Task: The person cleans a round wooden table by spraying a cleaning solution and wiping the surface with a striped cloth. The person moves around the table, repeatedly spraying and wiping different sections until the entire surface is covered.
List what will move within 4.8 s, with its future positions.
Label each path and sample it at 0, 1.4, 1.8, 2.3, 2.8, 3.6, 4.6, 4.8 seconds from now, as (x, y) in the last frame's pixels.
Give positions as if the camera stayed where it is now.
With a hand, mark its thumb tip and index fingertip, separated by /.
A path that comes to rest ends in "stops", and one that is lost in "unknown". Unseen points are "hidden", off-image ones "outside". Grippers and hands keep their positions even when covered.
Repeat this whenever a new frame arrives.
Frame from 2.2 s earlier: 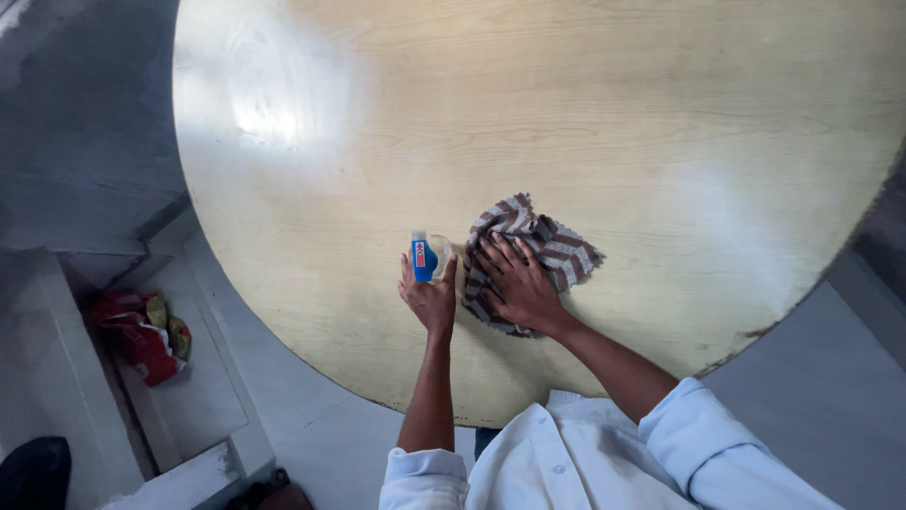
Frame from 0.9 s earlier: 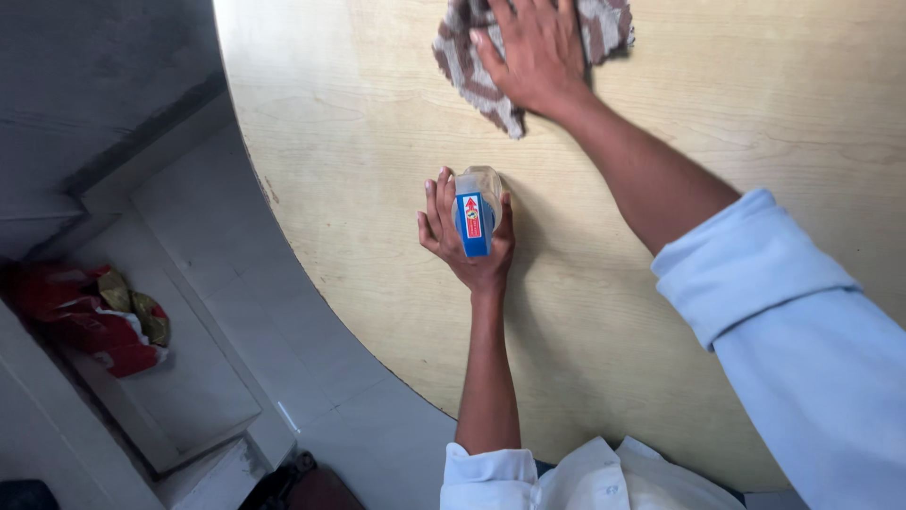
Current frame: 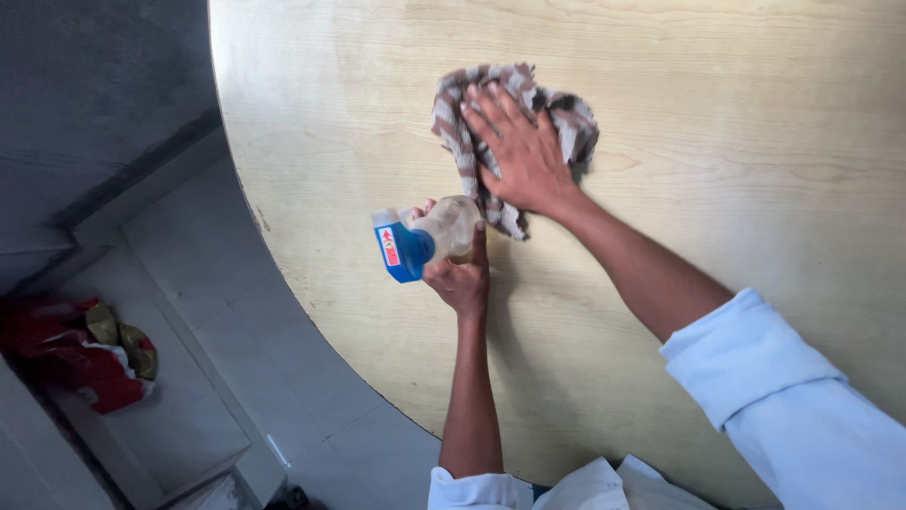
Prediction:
clear spray bottle with blue trigger head: (432, 235) (712, 298) (865, 322) (874, 318) (882, 312) (749, 283) (290, 217) (292, 232)
brown and white striped cloth: (514, 142) (782, 362) outside outside outside (883, 331) (420, 163) (374, 109)
left hand: (481, 221)/(436, 209) (735, 322)/(703, 273) (872, 334)/(867, 288) (905, 323)/(894, 279) outside/(905, 278) (776, 299)/(739, 260) (339, 216)/(305, 227) (339, 217)/(299, 215)
right hand: (483, 172)/(466, 105) (751, 383)/(809, 357) (895, 367)/outside outside outside (816, 327)/(861, 290) (362, 188)/(369, 125) (313, 122)/(324, 55)

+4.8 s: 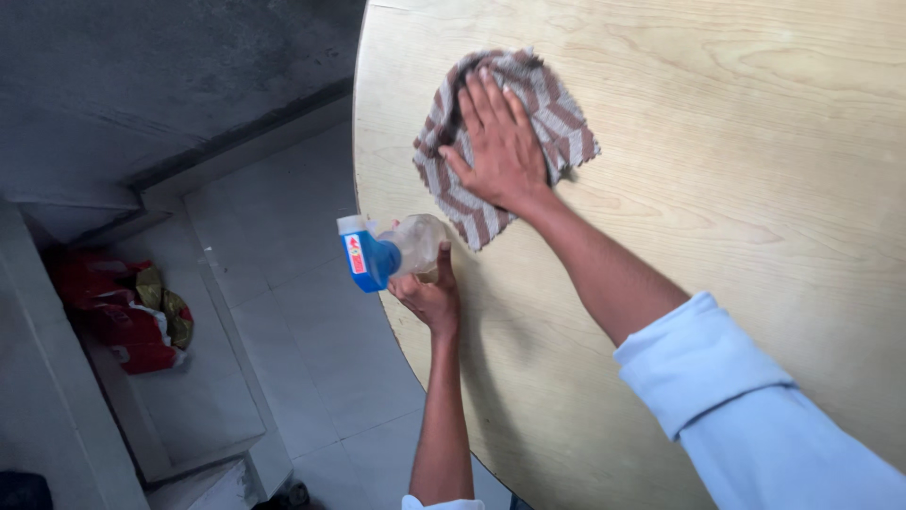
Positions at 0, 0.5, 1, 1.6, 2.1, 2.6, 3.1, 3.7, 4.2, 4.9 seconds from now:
clear spray bottle with blue trigger head: (401, 249) (406, 245) (388, 237) (417, 255) (430, 251) (340, 251) (356, 161) (394, 97) (406, 86) (409, 87)
brown and white striped cloth: (504, 142) (477, 95) (512, 248) (450, 79) (447, 75) (435, 243) (408, 80) outside (558, 225) (548, 97)
left hand: (449, 242)/(409, 233) (446, 236)/(402, 228) (444, 236)/(415, 239) (448, 237)/(402, 225) (446, 240)/(399, 223) (374, 246)/(341, 223) (395, 148)/(348, 126) (428, 103)/(376, 74) (436, 101)/(395, 85) (434, 107)/(412, 94)
right hand: (443, 145)/(467, 83) (428, 112)/(451, 44) (469, 278)/(478, 221) (409, 82)/(429, 15) (410, 94)/(429, 33) (395, 274)/(389, 221) (354, 105)/(365, 31) (509, 1)/outside (517, 216)/(562, 181) (495, 68)/(540, 30)

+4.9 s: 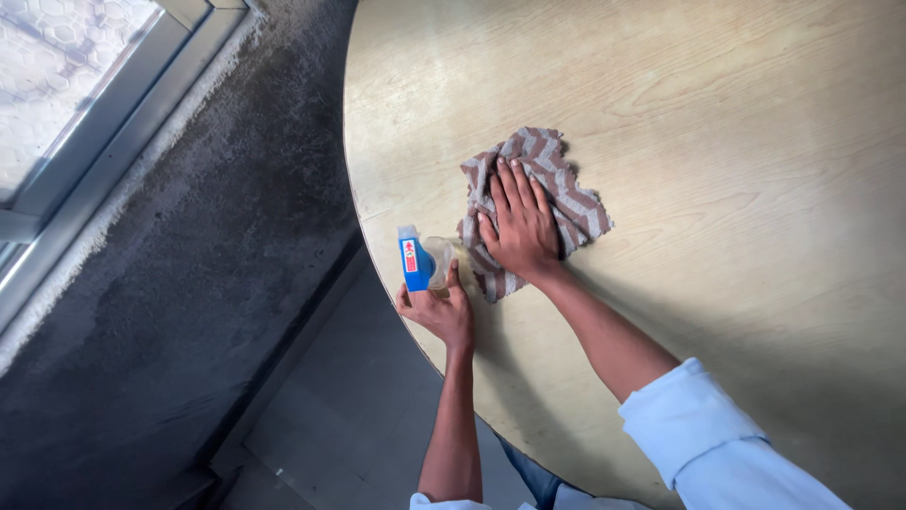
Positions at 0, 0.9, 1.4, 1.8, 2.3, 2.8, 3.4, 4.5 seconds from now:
clear spray bottle with blue trigger head: (428, 262) (396, 125) (407, 51) outside outside outside outside outside
brown and white striped cloth: (531, 210) (500, 190) (487, 158) (486, 123) (484, 111) (518, 45) (523, 46) outside
left hand: (455, 264)/(432, 265) (423, 142)/(392, 125) (431, 86)/(405, 60) (433, 35)/(418, 16) (447, 7)/outside outside outside outside
right hand: (482, 214)/(497, 174) (449, 196)/(471, 156) (442, 156)/(460, 115) (449, 116)/(470, 78) (452, 98)/(476, 68) (491, 25)/(517, 1) (493, 32)/(521, 6) outside

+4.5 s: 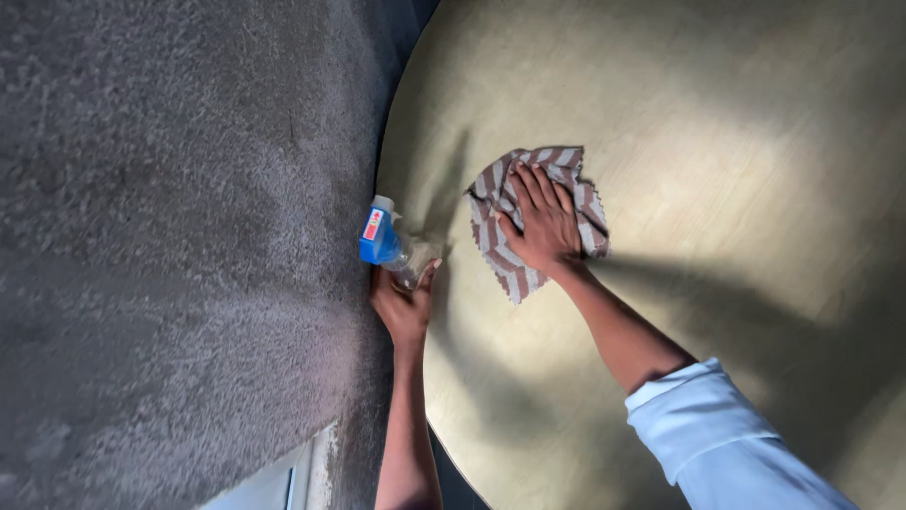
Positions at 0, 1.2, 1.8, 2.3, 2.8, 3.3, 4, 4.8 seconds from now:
clear spray bottle with blue trigger head: (399, 249) (412, 373) (433, 231) (446, 190) (437, 192) (443, 189) (445, 182) (477, 223)
brown and white striped cloth: (535, 215) (497, 340) (465, 152) (602, 143) (667, 285) (560, 205) (693, 246) (650, 401)
left hand: (435, 264)/(404, 252) (443, 365)/(415, 354) (468, 234)/(448, 224) (488, 199)/(447, 181) (484, 199)/(446, 189) (482, 200)/(434, 183) (484, 197)/(439, 181) (511, 242)/(481, 226)
right hand: (500, 213)/(516, 172) (473, 360)/(451, 325) (436, 166)/(433, 131) (576, 149)/(591, 114) (628, 287)/(656, 257) (511, 220)/(524, 176) (662, 236)/(686, 206) (632, 420)/(642, 378)

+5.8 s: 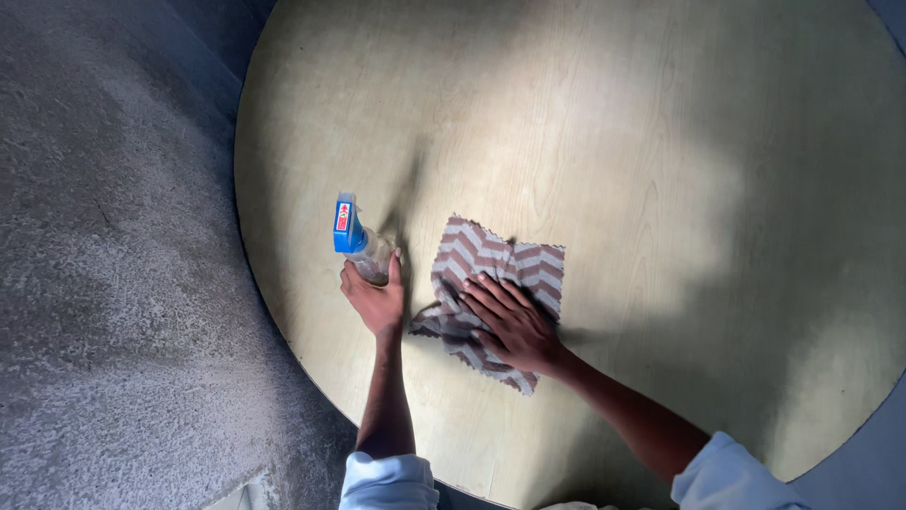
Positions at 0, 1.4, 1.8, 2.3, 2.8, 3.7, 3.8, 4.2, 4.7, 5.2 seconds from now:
clear spray bottle with blue trigger head: (362, 246) (366, 247) (365, 246) (374, 250) (388, 277) (597, 294) (589, 303) (586, 305) (515, 276) (501, 245)
brown and white striped cloth: (493, 299) (516, 271) (518, 285) (501, 213) (466, 275) (477, 271) (478, 270) (389, 310) (366, 273) (339, 249)
left hand: (398, 254)/(362, 255) (398, 255)/(363, 256) (398, 255)/(363, 256) (400, 257)/(364, 258) (416, 284)/(383, 285) (514, 288)/(502, 252) (500, 274)/(481, 247) (407, 310)/(376, 286) (406, 247)/(396, 222) (377, 228)/(349, 196)
right hand: (476, 333)/(464, 293) (489, 276)/(484, 242) (511, 320)/(507, 285) (469, 219)/(475, 184) (463, 321)/(453, 280) (571, 308)/(575, 280) (568, 319)/(573, 289) (549, 315)/(565, 288) (490, 290)/(498, 260) (477, 264)/(483, 233)

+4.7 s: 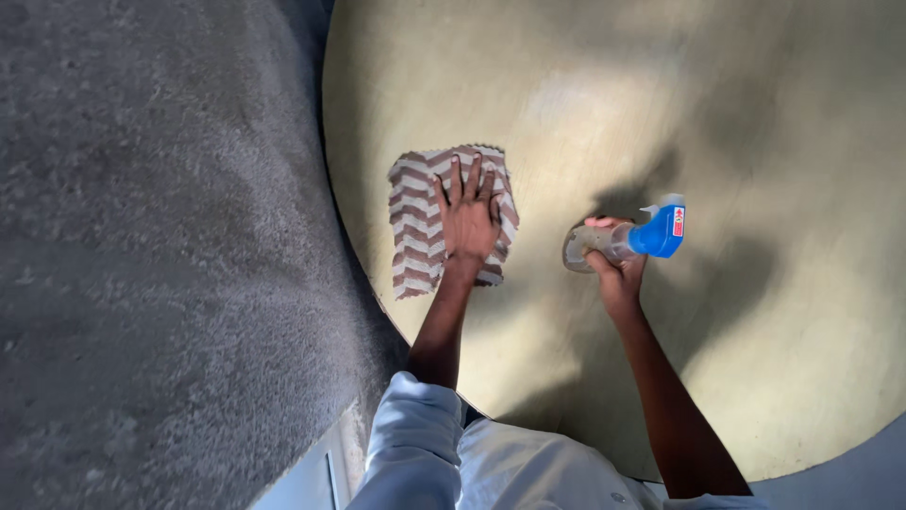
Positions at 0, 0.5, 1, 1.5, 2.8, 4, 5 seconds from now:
clear spray bottle with blue trigger head: (620, 241) (613, 208) (609, 189) (610, 180) (608, 181) (688, 235) (697, 242)
brown and white striped cloth: (450, 217) (425, 188) (418, 132) (462, 194) (426, 217) (424, 196) (432, 216)
left hand: (497, 196)/(489, 168) (470, 172)/(442, 133) (461, 108)/(427, 71) (502, 202)/(489, 164) (454, 202)/(432, 173) (467, 173)/(429, 145) (465, 199)/(431, 168)
right hand: (588, 252)/(606, 222) (579, 224)/(596, 192) (577, 201)/(590, 174) (574, 196)/(592, 168) (576, 196)/(592, 168) (650, 247)/(670, 220) (654, 251)/(679, 226)

